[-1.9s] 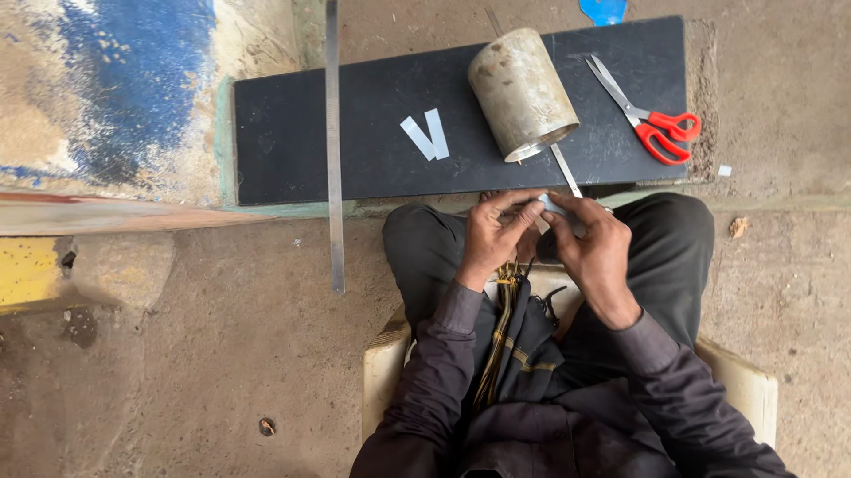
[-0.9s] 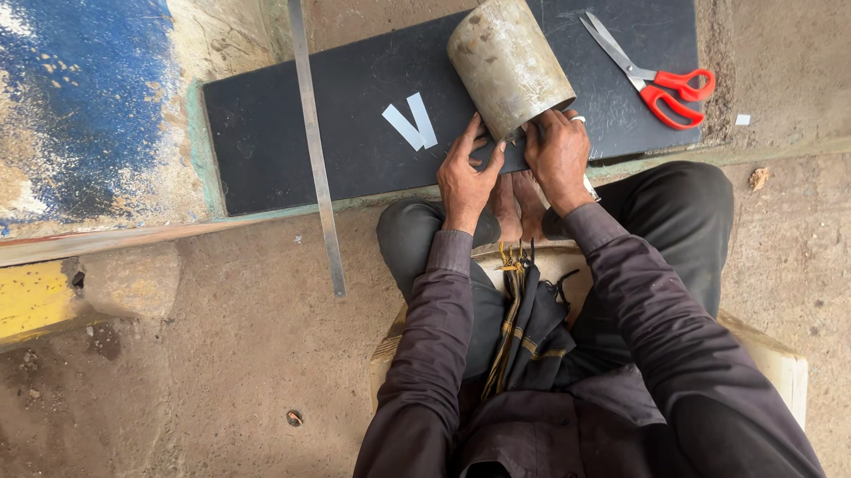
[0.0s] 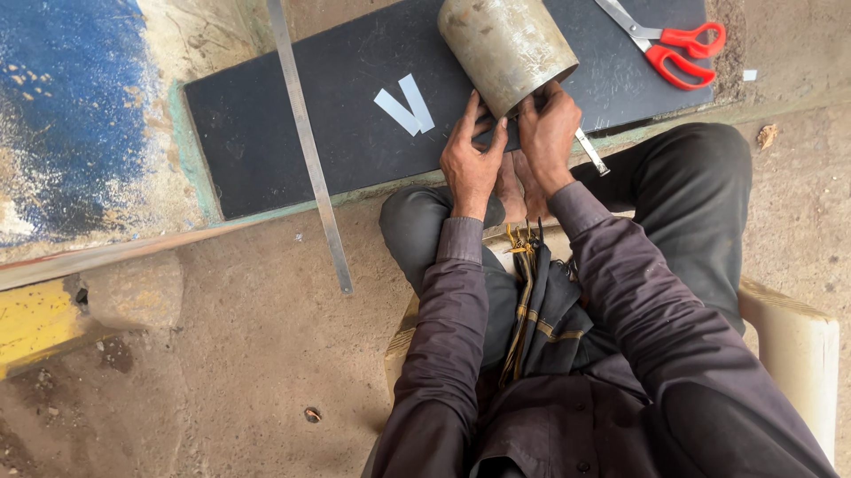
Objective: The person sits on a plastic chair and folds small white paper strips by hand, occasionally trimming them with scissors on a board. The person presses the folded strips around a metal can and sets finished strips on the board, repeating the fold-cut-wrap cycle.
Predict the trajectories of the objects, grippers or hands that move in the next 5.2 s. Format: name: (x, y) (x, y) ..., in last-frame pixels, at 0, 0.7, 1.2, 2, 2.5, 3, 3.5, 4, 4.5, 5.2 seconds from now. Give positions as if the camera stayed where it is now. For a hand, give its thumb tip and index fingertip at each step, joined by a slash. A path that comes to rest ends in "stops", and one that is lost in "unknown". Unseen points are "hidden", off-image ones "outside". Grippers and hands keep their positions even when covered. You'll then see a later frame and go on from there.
white paper strip: hidden hidden (523, 106) (526, 103) (518, 103) (507, 122) hidden hidden hidden hidden
left hand: (506, 122)/(476, 88) (507, 123)/(477, 90) (507, 121)/(477, 88) (504, 124)/(474, 91) (504, 127)/(469, 90) outside (469, 1)/(446, 5) (466, 2)/(443, 15) stops
right hand: (529, 95)/(535, 95) (526, 103)/(543, 80) (524, 107)/(535, 99) (520, 106)/(533, 92) (519, 104)/(526, 93) (514, 149)/(508, 126) (506, 150)/(501, 122) (506, 155)/(497, 122) (509, 124)/(515, 124) (511, 121)/(515, 116)

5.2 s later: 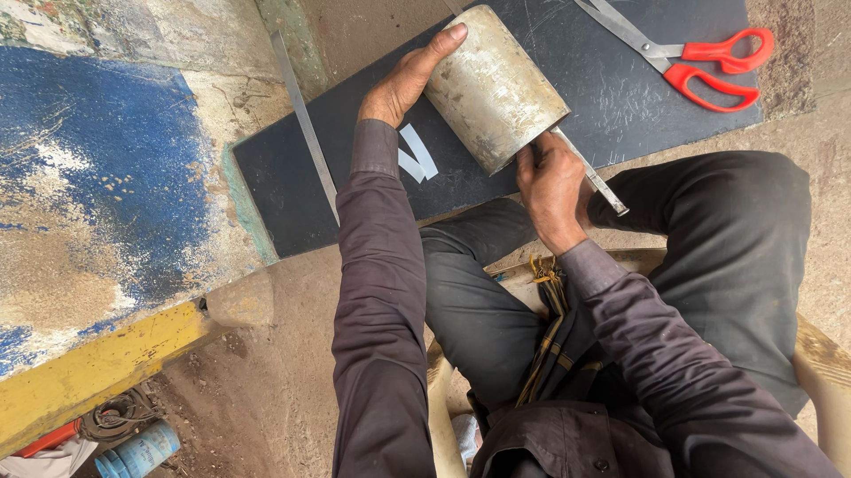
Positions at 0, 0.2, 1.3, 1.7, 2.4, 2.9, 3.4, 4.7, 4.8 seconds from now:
white paper strip: (419, 151) (419, 151) (417, 150) (527, 268) (587, 294) (576, 300) (583, 301) (578, 291) (567, 274)
left hand: (457, 43)/(451, 36) (458, 43)/(453, 35) (426, 128)/(406, 113) (520, 219)/(524, 204) (581, 256)/(585, 238) (575, 266)/(576, 247) (579, 267)/(580, 251) (567, 252)/(574, 242) (553, 244)/(558, 233)
right hand: (525, 146)/(530, 140) (526, 159)/(526, 147) (611, 241)/(600, 222) (597, 244)/(588, 216) (597, 249)/(596, 241) (597, 261)/(594, 241) (601, 255)/(603, 242) (592, 268)/(592, 244) (592, 279)/(591, 251)

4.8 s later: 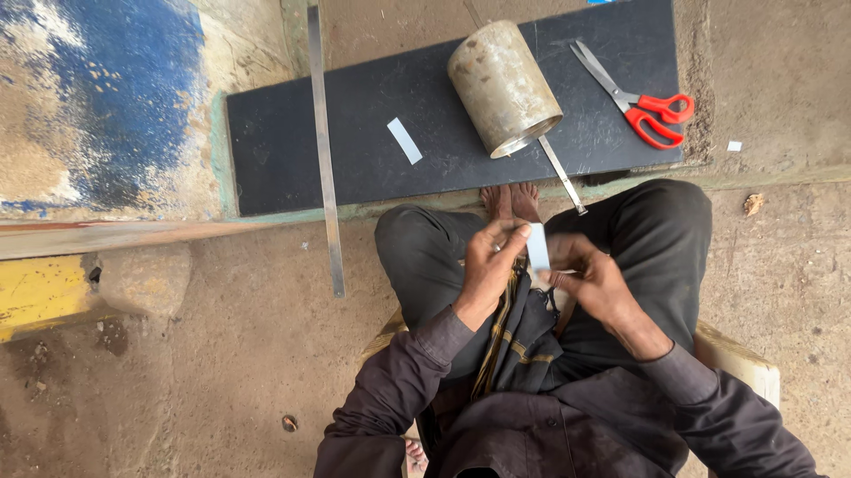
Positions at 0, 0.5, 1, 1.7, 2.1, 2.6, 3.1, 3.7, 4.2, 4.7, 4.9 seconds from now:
white paper strip: (539, 252) (555, 258) (556, 268) (557, 269) (554, 267) (554, 267) (555, 269) (557, 273) (557, 273) (546, 265) (530, 234)
left hand: (527, 232)/(530, 227) (556, 253)/(557, 240) (548, 243)/(551, 239) (551, 246)/(552, 235) (550, 245)/(552, 234) (549, 244)/(551, 234) (553, 248)/(553, 236) (552, 249)/(555, 238) (552, 252)/(555, 239) (545, 246)/(549, 242) (538, 229)/(538, 223)
right hand: (550, 272)/(551, 250) (568, 245)/(569, 223) (563, 247)/(563, 238) (564, 247)/(563, 236) (563, 246)/(563, 234) (563, 250)/(565, 231) (565, 247)/(564, 238) (566, 250)/(568, 242) (569, 248)/(569, 238) (576, 247)/(575, 227) (615, 151)/(626, 138)

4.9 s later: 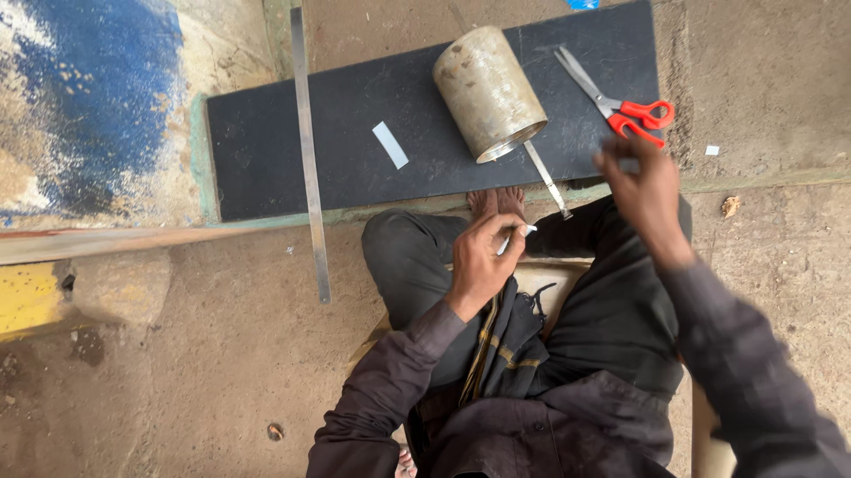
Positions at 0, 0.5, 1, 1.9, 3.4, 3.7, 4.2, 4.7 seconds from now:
white paper strip: (516, 238) (541, 187) (562, 146) stops
red-handled scissors: (609, 108) (618, 90) (687, 137) (683, 131) stops
left hand: (523, 233)/(523, 227) (582, 160)/(583, 151) (594, 181)/(585, 148) (602, 184)/(587, 148) (602, 185)/(585, 148) (602, 183)/(585, 145) (587, 178)/(581, 145) (585, 184)/(581, 147)
right hand: (598, 156)/(608, 143) (581, 63)/(599, 52) (636, 121)/(643, 116) (623, 144)/(610, 136) (617, 137)/(606, 126) (622, 133)/(608, 120) (616, 136)/(601, 128) (618, 144)/(603, 139)

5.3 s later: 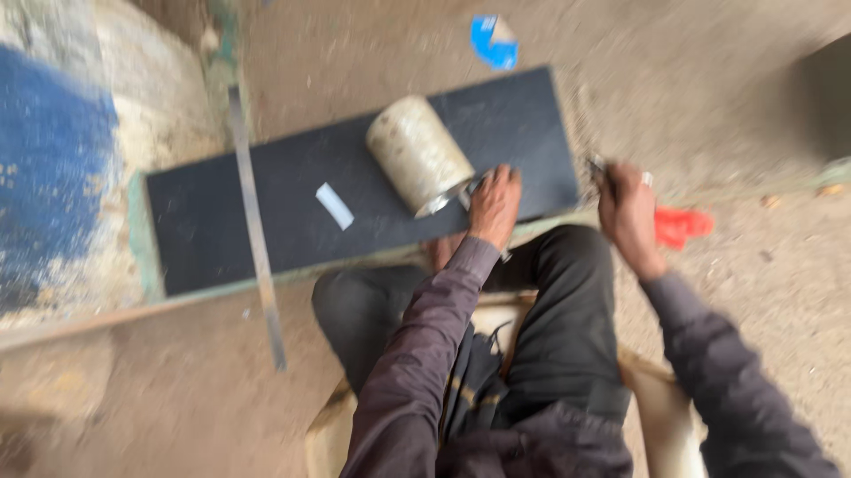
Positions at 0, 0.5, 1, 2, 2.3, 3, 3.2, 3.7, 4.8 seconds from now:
white paper strip: (517, 189) (541, 188) (526, 221) (521, 233) (516, 211) (505, 174) (499, 173) (502, 174) (503, 180)
red-handled scissors: (638, 206) (619, 238) (605, 233) (581, 239) (594, 231) (611, 235) (614, 232) (598, 195) (599, 195)
left hand: (509, 186)/(511, 176) (531, 174)/(528, 166) (496, 215)/(502, 213) (524, 229)/(519, 224) (514, 215)/(512, 212) (525, 174)/(514, 170) (526, 171)/(518, 171) (537, 210)/(521, 175) (524, 217)/(521, 188)
right hand: (596, 172)/(603, 172) (562, 219)/(582, 187) (557, 216)/(558, 208) (531, 233)/(537, 219) (562, 210)/(557, 202) (571, 205)/(580, 202) (576, 200)/(582, 193) (548, 180)/(542, 172) (546, 190)/(541, 183)

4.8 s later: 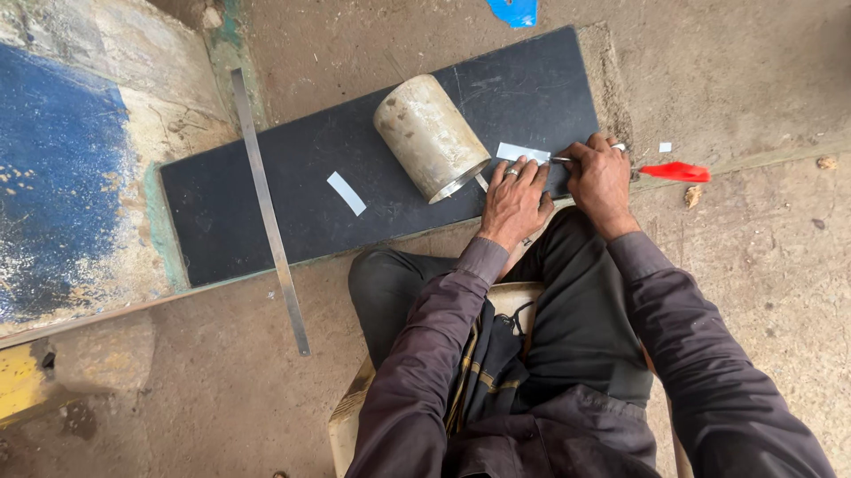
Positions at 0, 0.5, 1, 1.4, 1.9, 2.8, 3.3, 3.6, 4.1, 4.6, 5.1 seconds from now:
white paper strip: (524, 154) (524, 153) (523, 148) (523, 150) (526, 152) (526, 148) (526, 163) (525, 188) (524, 238) (523, 265) (531, 312)
red-handled scissors: (630, 167) (631, 168) (631, 169) (633, 169) (631, 169) (631, 172) (642, 174) (574, 142) (530, 152) stops
left hand: (547, 193)/(544, 162) (547, 194)/(545, 163) (546, 190)/(544, 157) (538, 186)/(541, 156) (539, 189)/(540, 157) (536, 180)/(542, 157) (560, 199)/(552, 167) (565, 204)/(564, 198) (502, 225)/(506, 220) (518, 271)/(522, 254) (509, 289)/(521, 275)
right hand: (570, 163)/(565, 156) (573, 158)/(567, 150) (572, 151)/(567, 142) (573, 156)/(565, 148) (571, 165)/(565, 159) (571, 158)/(567, 151) (585, 139)/(597, 117) (546, 97)/(552, 72) (522, 226)/(519, 216) (521, 283)/(524, 270) (512, 337)/(513, 287)

